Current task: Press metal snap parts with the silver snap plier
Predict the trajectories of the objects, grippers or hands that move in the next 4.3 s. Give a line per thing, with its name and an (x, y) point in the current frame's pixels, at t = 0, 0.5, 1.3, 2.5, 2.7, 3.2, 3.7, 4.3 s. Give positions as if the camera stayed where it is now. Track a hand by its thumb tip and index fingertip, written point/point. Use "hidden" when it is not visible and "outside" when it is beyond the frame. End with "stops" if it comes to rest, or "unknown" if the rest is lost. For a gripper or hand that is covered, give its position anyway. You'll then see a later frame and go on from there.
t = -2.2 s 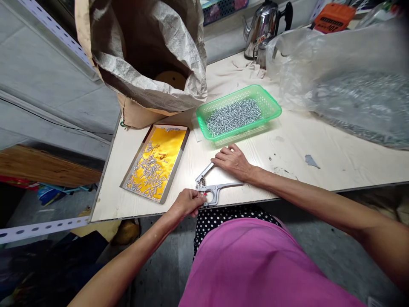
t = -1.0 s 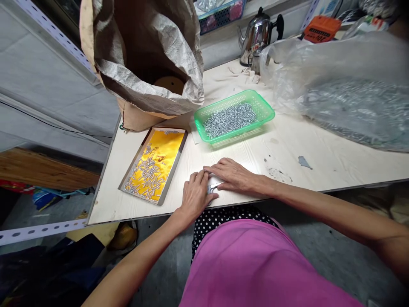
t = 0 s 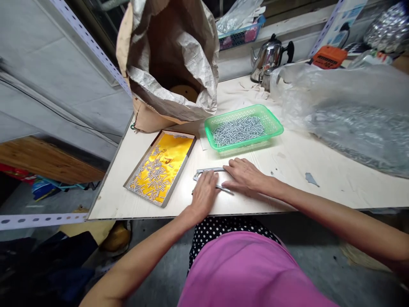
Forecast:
silver snap plier: (212, 179) (203, 181) (201, 184) (206, 183) (209, 184) (209, 183) (211, 184) (210, 187)
left hand: (221, 190)/(220, 176) (231, 199)/(233, 192) (221, 197)/(226, 187) (195, 186)/(194, 185) (202, 190)/(198, 193) (207, 193)/(202, 197) (209, 196)/(203, 201) (210, 200)/(204, 205)
right hand: (223, 185)/(227, 174) (215, 170)/(214, 171) (187, 156)/(186, 157) (221, 188)/(220, 189) (224, 188)/(224, 188) (226, 187)/(225, 188) (226, 188)/(225, 189) (225, 194)/(215, 165)

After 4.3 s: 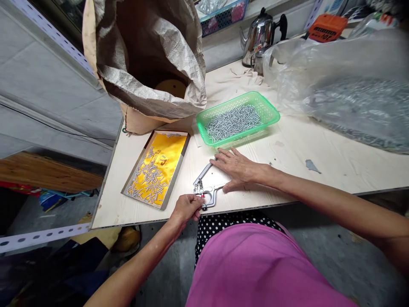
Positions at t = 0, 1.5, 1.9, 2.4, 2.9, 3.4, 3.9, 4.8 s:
silver snap plier: (208, 186) (215, 180) (214, 175) (207, 186) (211, 173) (205, 190) (210, 185) (209, 183)
left hand: (209, 199)/(203, 205) (220, 182)/(218, 179) (219, 183)/(219, 172) (231, 200)/(234, 189) (222, 198)/(230, 192) (156, 163)/(160, 166) (162, 157)/(163, 160) (201, 191)/(200, 194)
right hand: (224, 191)/(211, 163) (223, 178)/(222, 174) (223, 181)/(222, 169) (217, 170)/(218, 172) (189, 194)/(192, 196) (214, 141)/(215, 137) (224, 191)/(221, 190) (220, 190)/(221, 189)

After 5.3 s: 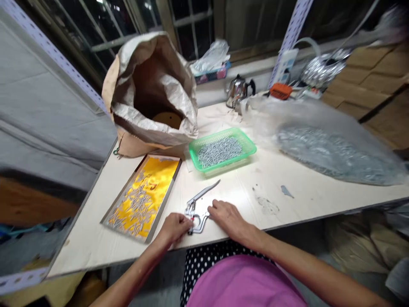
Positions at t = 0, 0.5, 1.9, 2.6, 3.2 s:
silver snap plier: (201, 211) (203, 211) (205, 215) stops
left hand: (196, 220)/(188, 231) (199, 224)/(192, 232) (204, 230)/(193, 238) (205, 229)/(193, 238) (201, 224)/(198, 222)
right hand: (211, 215)/(211, 214) (219, 223)/(207, 190) (213, 203)/(211, 195) (215, 194)/(215, 197) (219, 223)/(218, 205)

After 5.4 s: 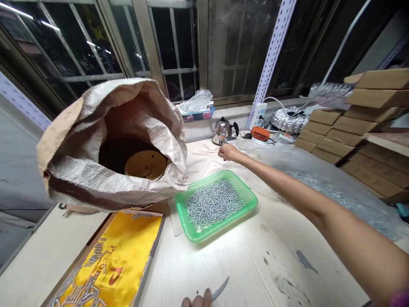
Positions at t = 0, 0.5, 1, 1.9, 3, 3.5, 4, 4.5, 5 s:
right hand: (219, 157)/(219, 157) (210, 164)/(212, 161) (222, 162)/(220, 161) outside outside outside outside outside outside

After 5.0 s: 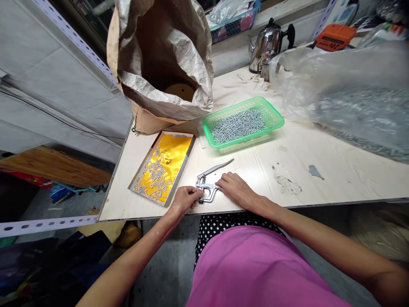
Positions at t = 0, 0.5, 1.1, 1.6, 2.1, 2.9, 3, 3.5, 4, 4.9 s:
silver snap plier: (210, 183) (211, 186) (215, 191) stops
left hand: (206, 191)/(202, 196) (207, 196)/(202, 201) (210, 204)/(207, 208) (211, 204)/(206, 207) (211, 203)/(207, 206) (211, 204)/(206, 206) (212, 204)/(206, 206) (212, 203)/(206, 207) (213, 204)/(207, 207) (212, 197)/(210, 190)
right hand: (219, 186)/(219, 187) (220, 192)/(218, 187) (225, 171)/(224, 172) (219, 167)/(218, 169) (225, 197)/(214, 168) (224, 195)/(216, 172) (224, 192)/(217, 171) (222, 197)/(215, 176) (222, 199)/(214, 174) (221, 194)/(213, 176)

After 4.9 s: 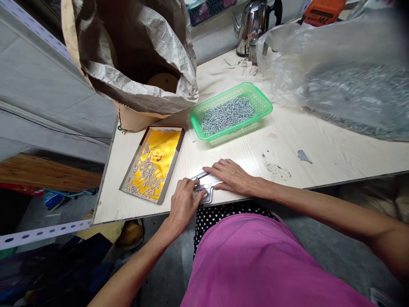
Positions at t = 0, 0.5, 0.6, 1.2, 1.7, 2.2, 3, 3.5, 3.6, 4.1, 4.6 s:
silver snap plier: (206, 183) (215, 178) (214, 179) (210, 175) (198, 183) (199, 170) (197, 182) (203, 180) stops
left hand: (204, 191)/(201, 184) (217, 188)/(214, 170) (217, 186)/(214, 173) (215, 186)/(210, 171) (235, 201)/(227, 183) (237, 203)/(225, 179) (160, 182)/(162, 183) (162, 183)/(163, 187) (159, 181)/(161, 185) (179, 194)/(183, 196) (181, 195)/(185, 195)
right hand: (213, 188)/(204, 170) (223, 186)/(218, 170) (221, 183)/(220, 173) (217, 177)/(214, 166) (206, 164)/(205, 164) (187, 194)/(189, 196) (212, 182)/(208, 179) (216, 185)/(214, 185) (219, 184)/(216, 186) stops

